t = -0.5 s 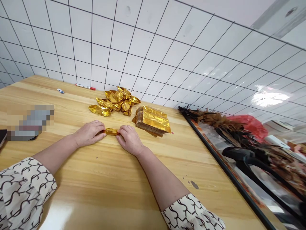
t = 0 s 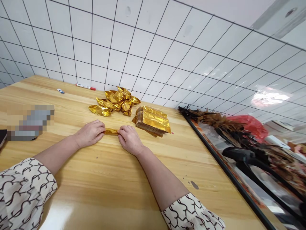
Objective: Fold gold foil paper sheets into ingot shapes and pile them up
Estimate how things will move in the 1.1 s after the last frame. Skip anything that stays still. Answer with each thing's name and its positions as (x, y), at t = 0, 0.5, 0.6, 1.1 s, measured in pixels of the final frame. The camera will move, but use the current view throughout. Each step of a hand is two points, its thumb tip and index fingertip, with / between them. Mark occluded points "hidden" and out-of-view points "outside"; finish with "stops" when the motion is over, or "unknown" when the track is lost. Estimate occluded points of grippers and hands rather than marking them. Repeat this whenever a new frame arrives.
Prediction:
left hand: (104, 132)/(106, 134) (104, 132)/(105, 135) (103, 132)/(105, 135) (108, 139)/(108, 134)
right hand: (118, 134)/(116, 135) (113, 138)/(115, 136) stops

